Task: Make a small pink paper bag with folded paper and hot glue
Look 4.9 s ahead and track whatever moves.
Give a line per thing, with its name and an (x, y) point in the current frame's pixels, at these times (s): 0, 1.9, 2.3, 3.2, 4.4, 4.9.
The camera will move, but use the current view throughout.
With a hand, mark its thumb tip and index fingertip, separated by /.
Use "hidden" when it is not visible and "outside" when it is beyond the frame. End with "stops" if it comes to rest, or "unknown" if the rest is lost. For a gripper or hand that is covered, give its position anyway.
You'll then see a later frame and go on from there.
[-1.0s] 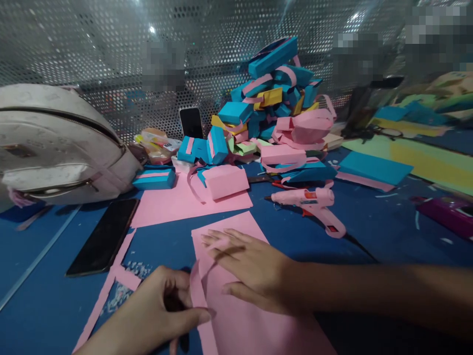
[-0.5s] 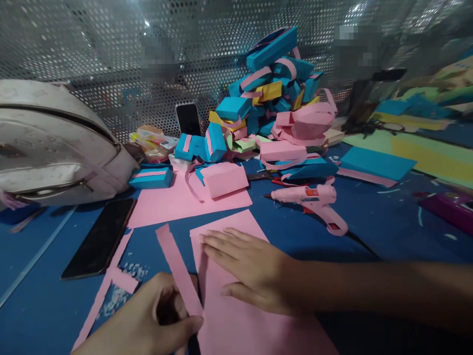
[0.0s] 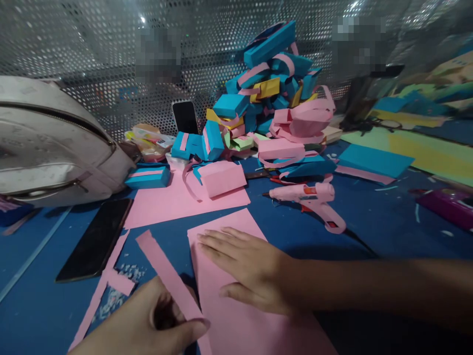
pink paper sheet: (245, 294) (246, 296) (242, 289) (235, 273) stops
long torn pink paper strip: (176, 288) hidden (200, 313) (207, 257) (173, 317) (191, 315)
right hand: (220, 297)/(201, 247) (219, 299)/(202, 248) (220, 287)/(195, 252) (220, 328)/(195, 272) stops

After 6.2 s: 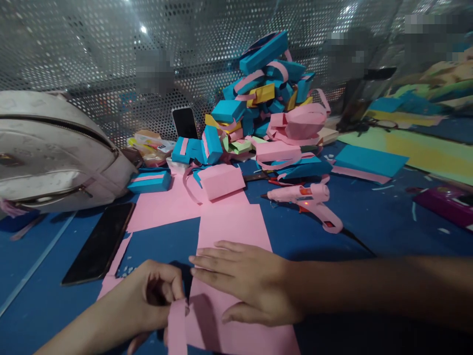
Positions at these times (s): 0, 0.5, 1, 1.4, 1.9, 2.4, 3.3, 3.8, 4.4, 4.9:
pink paper sheet: (233, 271) (233, 271) (234, 271) (234, 272) (234, 271) (234, 273) (235, 272) (234, 273) (236, 273) (240, 263)
long torn pink paper strip: (177, 327) (182, 332) (167, 329) (171, 341) (164, 340) (177, 342) (164, 348) outside outside outside
left hand: (189, 321)/(177, 314) (184, 331)/(179, 317) (190, 306)/(181, 308) (184, 315)/(185, 317) (184, 318)/(182, 321) (183, 312)/(181, 320) (187, 329)/(177, 328) (182, 324)/(183, 328) (168, 321)/(178, 326) (213, 350)/(198, 338)
right hand: (223, 326)/(194, 273) (222, 325)/(193, 272) (222, 319)/(197, 284) (223, 346)/(197, 321) (222, 349)/(194, 319) (222, 347)/(196, 326) (222, 348)/(195, 321) (222, 347)/(195, 325) (224, 347)/(201, 327) outside/(211, 328)

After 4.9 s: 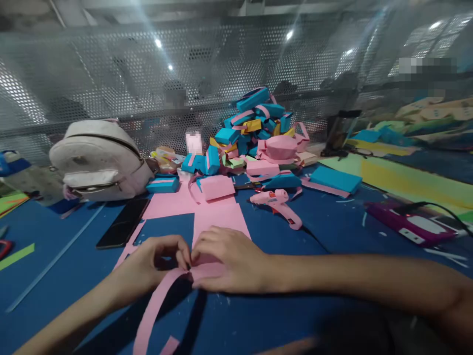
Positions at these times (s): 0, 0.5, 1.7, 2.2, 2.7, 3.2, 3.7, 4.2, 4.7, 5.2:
pink paper sheet: (220, 237) (204, 236) (169, 201) (178, 202) (170, 217) (181, 215) stops
long torn pink paper strip: (148, 320) (201, 346) (172, 284) (175, 283) (205, 239) (220, 296) (221, 258) stops
curved pink paper strip: (191, 189) (191, 189) hidden hidden hidden hidden (186, 182) (189, 182) (178, 191) (180, 205)
left hand: (193, 271)/(186, 267) (188, 275)/(194, 284) (168, 217)/(177, 223) (180, 228)/(188, 233) (187, 241)/(195, 243) (208, 247)/(204, 268) (188, 184)/(185, 177) (190, 179)/(187, 173) (182, 180)/(182, 175) (200, 167)/(199, 159)
right hand: (193, 288)/(194, 265) (204, 273)/(200, 272) unknown

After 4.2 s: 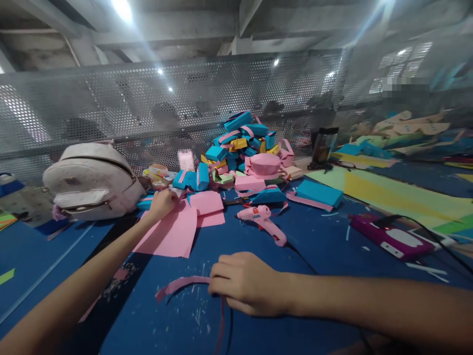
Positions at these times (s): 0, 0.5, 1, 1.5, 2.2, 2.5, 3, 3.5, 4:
folded pink paper bag: (207, 203) (207, 203) (207, 203) (207, 203) (207, 203) (207, 203) (209, 199) (192, 191) (175, 235)
blue paper bag with pink stripe: (185, 179) (185, 179) (188, 179) (165, 170) (159, 188) (152, 193) stops
curved pink paper strip: (180, 200) (166, 210) (166, 223) stops
left hand: (181, 196)/(179, 191) (172, 198)/(173, 194) (192, 185)/(190, 177) (167, 176)/(164, 167) (165, 193)/(162, 184) (188, 194)/(187, 184) (210, 202)/(208, 193) (189, 192)/(191, 189) (158, 233)/(176, 234)
right hand: (223, 297)/(216, 294) (222, 295)/(214, 293) (224, 296)/(213, 293) (223, 294)/(213, 294) (222, 295)/(213, 293) (223, 296)/(213, 294) (224, 297)/(213, 295) (221, 293)/(212, 291) (219, 276)/(207, 283)

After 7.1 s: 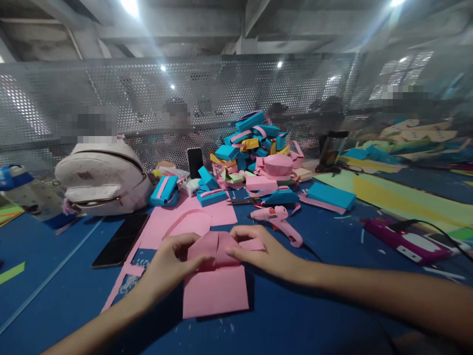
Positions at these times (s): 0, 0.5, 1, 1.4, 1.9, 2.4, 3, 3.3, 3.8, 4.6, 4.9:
long torn pink paper strip: (251, 245) (250, 254) (251, 269) (252, 280) (239, 285) (263, 285) (236, 336) stops
folded pink paper bag: (215, 276) (213, 291) (215, 286) (217, 284) (216, 255) (216, 269) (214, 262) (214, 263) (217, 270) (218, 277) (216, 279)
left hand: (215, 256)/(210, 256) (211, 266)/(196, 272) (210, 260)/(204, 262) (205, 256)/(203, 255) (214, 302)/(227, 275) (207, 306)/(227, 278) (208, 299)/(224, 278) (210, 298)/(225, 279) (214, 305)/(232, 288) (213, 336)/(231, 286) (211, 334)/(228, 288)
right hand: (227, 249)/(231, 251) (232, 265)/(224, 258) (226, 261)/(237, 257) (225, 270)/(235, 261) (229, 264)/(218, 237) (231, 251)/(220, 242) (227, 243)/(218, 225) (228, 243)/(218, 229) (228, 251)/(215, 246) (212, 242)/(208, 243) (214, 243)/(208, 243)

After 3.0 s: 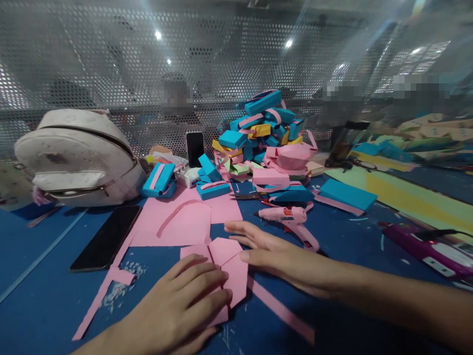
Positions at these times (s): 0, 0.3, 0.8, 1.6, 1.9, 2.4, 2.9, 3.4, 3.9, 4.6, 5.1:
folded pink paper bag: (220, 276) (220, 277) (223, 284) (223, 291) (221, 293) (218, 290) stops
left hand: (211, 322)/(233, 296) (214, 321)/(233, 297) (220, 333)/(243, 311) outside/(240, 306) outside/(237, 307) outside/(231, 293) outside/(227, 292) outside/(227, 293) outside/(227, 292) outside/(224, 292) outside/(224, 291)
right hand: (239, 256)/(224, 227) (239, 256)/(224, 233) (235, 259)/(219, 252) (215, 245)/(209, 246) (217, 246)/(210, 247) (215, 243)/(207, 247) (213, 242)/(208, 246) (214, 244)/(207, 246) (213, 245)/(206, 246) (211, 242)/(206, 242) (211, 242)/(206, 248)

